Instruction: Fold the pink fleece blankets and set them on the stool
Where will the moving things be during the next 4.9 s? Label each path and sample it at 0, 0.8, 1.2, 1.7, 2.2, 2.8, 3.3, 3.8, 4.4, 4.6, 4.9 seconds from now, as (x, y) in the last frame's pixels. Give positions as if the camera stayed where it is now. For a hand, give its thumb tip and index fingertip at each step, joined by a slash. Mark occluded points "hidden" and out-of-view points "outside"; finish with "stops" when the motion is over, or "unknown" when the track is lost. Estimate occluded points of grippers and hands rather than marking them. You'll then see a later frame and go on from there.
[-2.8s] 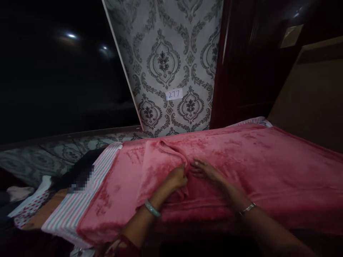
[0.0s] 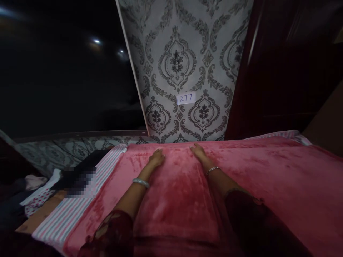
pink fleece blanket: (212, 186) (218, 190) (220, 190) (224, 193) (228, 193) (218, 184) (217, 190) (221, 189) (219, 190) (219, 188) (231, 195)
left hand: (164, 155)/(163, 150) (170, 159)/(166, 153) (168, 163)/(165, 155) unknown
right hand: (190, 146)/(192, 144) (196, 155)/(196, 147) (198, 169)/(202, 157) (202, 192)/(202, 172) (207, 196)/(200, 186) (180, 153)/(181, 147) (183, 157)/(186, 151) (183, 175)/(187, 162) (192, 212)/(189, 189) (233, 191)/(227, 180) outside

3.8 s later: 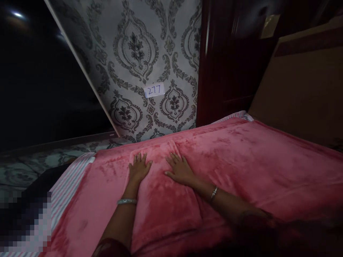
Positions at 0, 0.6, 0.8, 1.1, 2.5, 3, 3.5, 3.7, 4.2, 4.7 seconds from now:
pink fleece blanket: (198, 175) (197, 177) (196, 174) (206, 177) (183, 177) (172, 183) (151, 189) (151, 187) (149, 190) (160, 186)
left hand: (150, 161)/(145, 154) (174, 161)/(171, 152) (178, 161)/(176, 153) (178, 160)/(176, 152) (124, 230)/(133, 215) (131, 238)/(128, 214) outside/(65, 234) outside/(71, 246) outside/(65, 250) (141, 254)/(134, 217)
right hand: (163, 172)/(165, 158) (175, 207)/(170, 185) (207, 175)/(201, 166) (311, 166)/(301, 156) (150, 158)/(146, 150) (150, 154)/(149, 153) (126, 150)/(126, 147) (124, 166)/(122, 163) (126, 166)/(125, 159) (138, 167)/(139, 160)

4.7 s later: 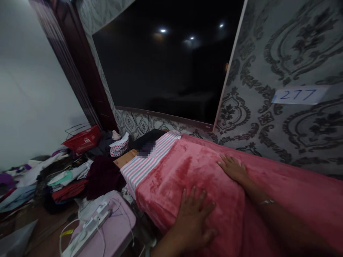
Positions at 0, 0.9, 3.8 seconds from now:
pink fleece blanket: (247, 200) (275, 209) (280, 226)
left hand: (214, 236)/(218, 203) (238, 203)/(241, 186) (307, 183)/(298, 165)
right hand: (217, 161)/(218, 156) outside outside

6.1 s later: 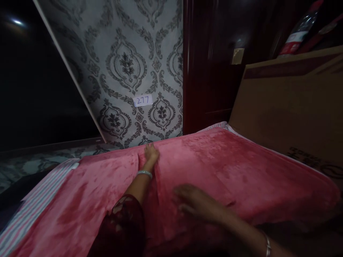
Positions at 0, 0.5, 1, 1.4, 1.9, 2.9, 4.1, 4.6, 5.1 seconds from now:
pink fleece blanket: (151, 196) (148, 190) (150, 184) (153, 188) (150, 193) (148, 191) (150, 189) (151, 189) (151, 193)
left hand: (157, 150)/(156, 143) (178, 156)/(174, 149) (186, 150)/(186, 144) (186, 151)/(185, 145) (172, 153)/(168, 148) (138, 157)/(136, 157) (136, 184)/(134, 184) (139, 179)/(139, 181) (133, 162)/(133, 162)
right hand: (179, 205)/(172, 190) (184, 170)/(183, 158) (183, 169)/(184, 158) (185, 170)/(184, 159) stops

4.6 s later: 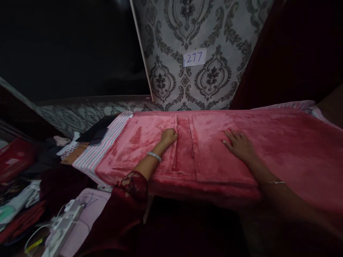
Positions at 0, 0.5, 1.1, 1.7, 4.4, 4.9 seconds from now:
pink fleece blanket: (183, 144) (182, 147) (181, 147) (182, 147) (175, 145) (204, 137)
left hand: (175, 134)/(175, 136) (171, 120)/(170, 120) (175, 116)/(173, 116) (177, 118)/(174, 115) unknown
right hand: (223, 140)/(225, 131) (221, 140)/(223, 131) (221, 140)/(222, 131) (222, 140)/(224, 131) (142, 150)/(133, 129) (222, 140)/(234, 123)

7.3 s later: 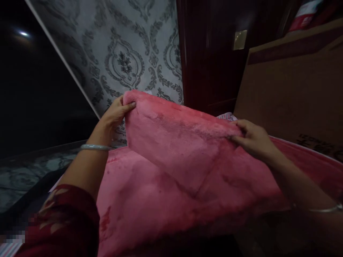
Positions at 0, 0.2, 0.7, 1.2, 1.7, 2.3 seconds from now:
pink fleece blanket: (180, 139) (162, 135) (149, 127) (156, 175) (158, 186) (164, 179)
left hand: (136, 104)/(131, 97) (115, 114)/(114, 108) (103, 127)/(101, 119) (110, 202)/(111, 194) (111, 214)/(119, 201) unknown
right hand: (229, 136)/(225, 129) (219, 116)/(212, 110) (193, 108)/(186, 102) (209, 179)/(199, 174) (206, 204)/(196, 190) (180, 196)/(175, 180)

